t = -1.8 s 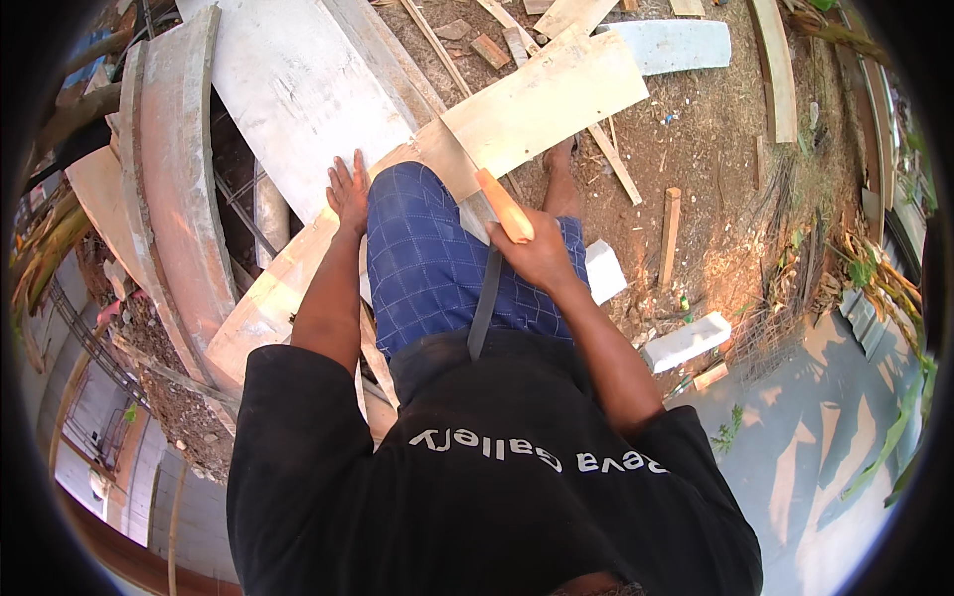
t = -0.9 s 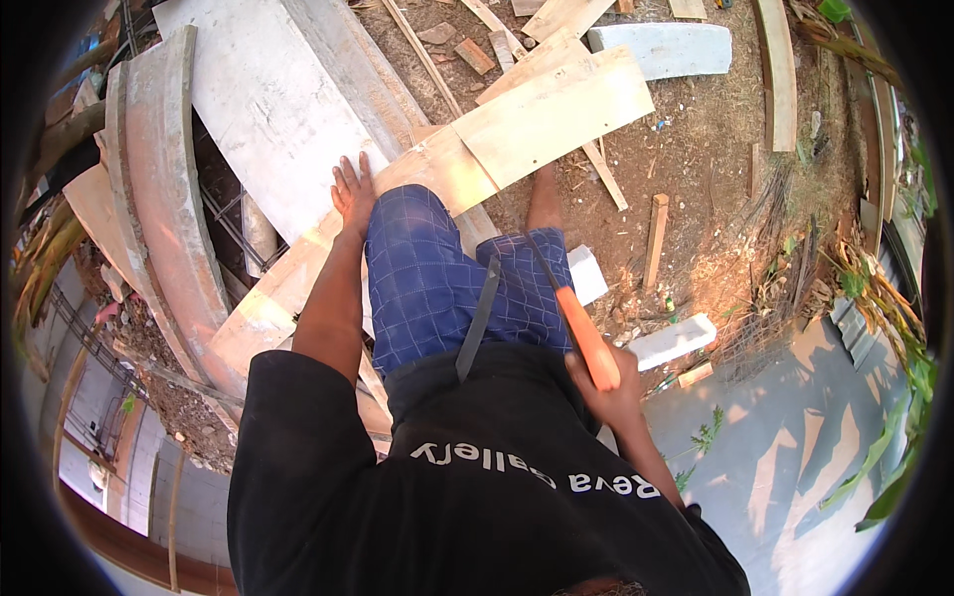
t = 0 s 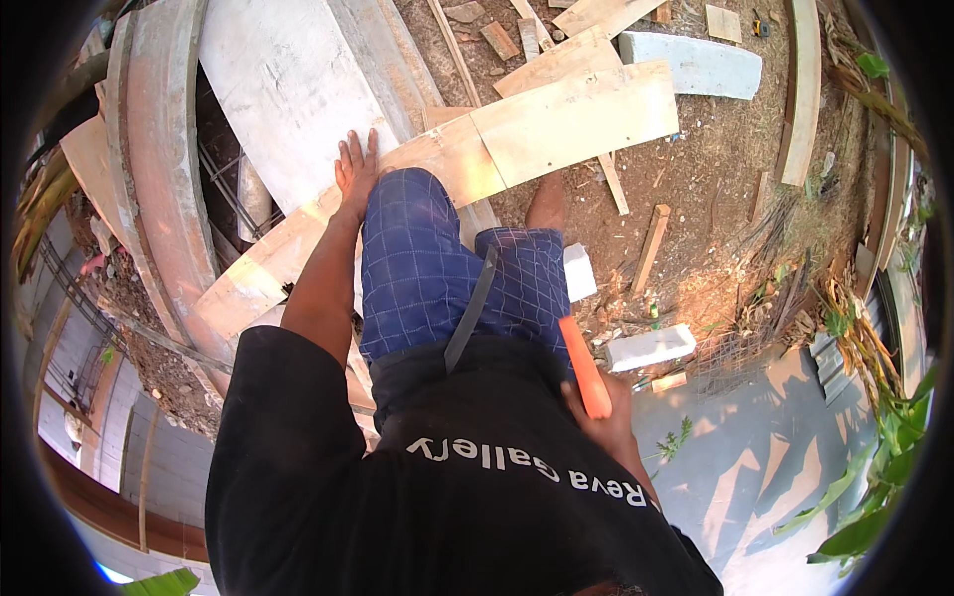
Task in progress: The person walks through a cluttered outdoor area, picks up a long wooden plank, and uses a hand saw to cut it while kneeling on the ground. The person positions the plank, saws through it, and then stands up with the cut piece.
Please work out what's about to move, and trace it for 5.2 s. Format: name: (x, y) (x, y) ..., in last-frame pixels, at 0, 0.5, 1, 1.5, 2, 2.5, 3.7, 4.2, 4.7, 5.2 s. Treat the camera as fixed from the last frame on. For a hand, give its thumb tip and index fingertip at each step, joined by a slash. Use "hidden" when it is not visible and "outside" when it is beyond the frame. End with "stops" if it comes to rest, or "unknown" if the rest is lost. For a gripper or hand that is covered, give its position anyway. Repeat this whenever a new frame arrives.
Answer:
hand saw with orange handle: (565, 316) (547, 293) (543, 283) (544, 285) (532, 259) (524, 246) (570, 373) (560, 344) (606, 231) (713, 215)
right hand: (559, 379)/(567, 352) (543, 362)/(553, 337) (539, 348)/(550, 330) (538, 353)/(547, 330) (530, 335)/(543, 320) (524, 321)/(537, 310) (561, 424)/(569, 400) (550, 401)/(557, 380) (617, 314)/(619, 300) (671, 234)/(686, 221)

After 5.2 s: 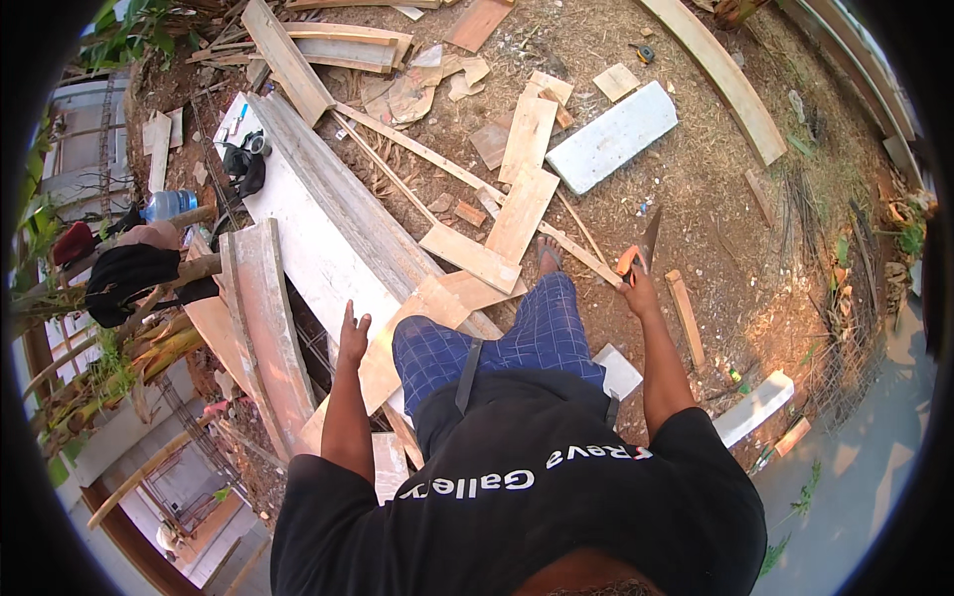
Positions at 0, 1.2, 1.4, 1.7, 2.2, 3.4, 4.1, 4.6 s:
hand saw with orange handle: (645, 246) (659, 236) (649, 219) (645, 176) hidden hidden hidden hidden
left hand: (369, 316)/(349, 300) (421, 262)/(436, 264) (403, 229)/(409, 230) (380, 217)/(385, 224) (307, 102)/(314, 107) (374, 17)/(377, 30) outside outside
right hand: (617, 285)/(629, 267) (667, 264)/(666, 258) (660, 253)/(660, 252) (608, 186)/(609, 183) (517, 57)/(525, 59) (569, 31)/(570, 35) outside outside

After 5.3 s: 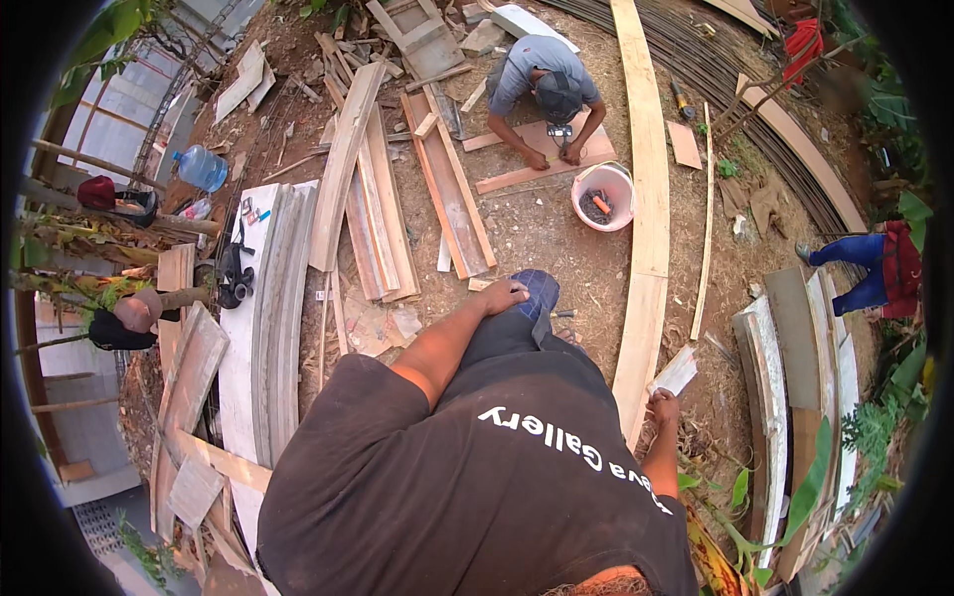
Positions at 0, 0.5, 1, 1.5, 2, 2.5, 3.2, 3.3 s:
left hand: (527, 296)/(525, 290) (508, 330)/(502, 331) (509, 177)/(507, 187) (457, 192)/(452, 199) (506, 251)/(513, 258) (462, 230)/(456, 236) (460, 266)/(456, 274) (457, 264)/(453, 271)
right hand: (655, 393)/(655, 389) (633, 368)/(633, 359) (670, 285)/(670, 287) (612, 176)/(610, 176) (648, 187)/(648, 189) (578, 128)/(577, 130) (506, 131)/(506, 133) (505, 131)/(505, 133)

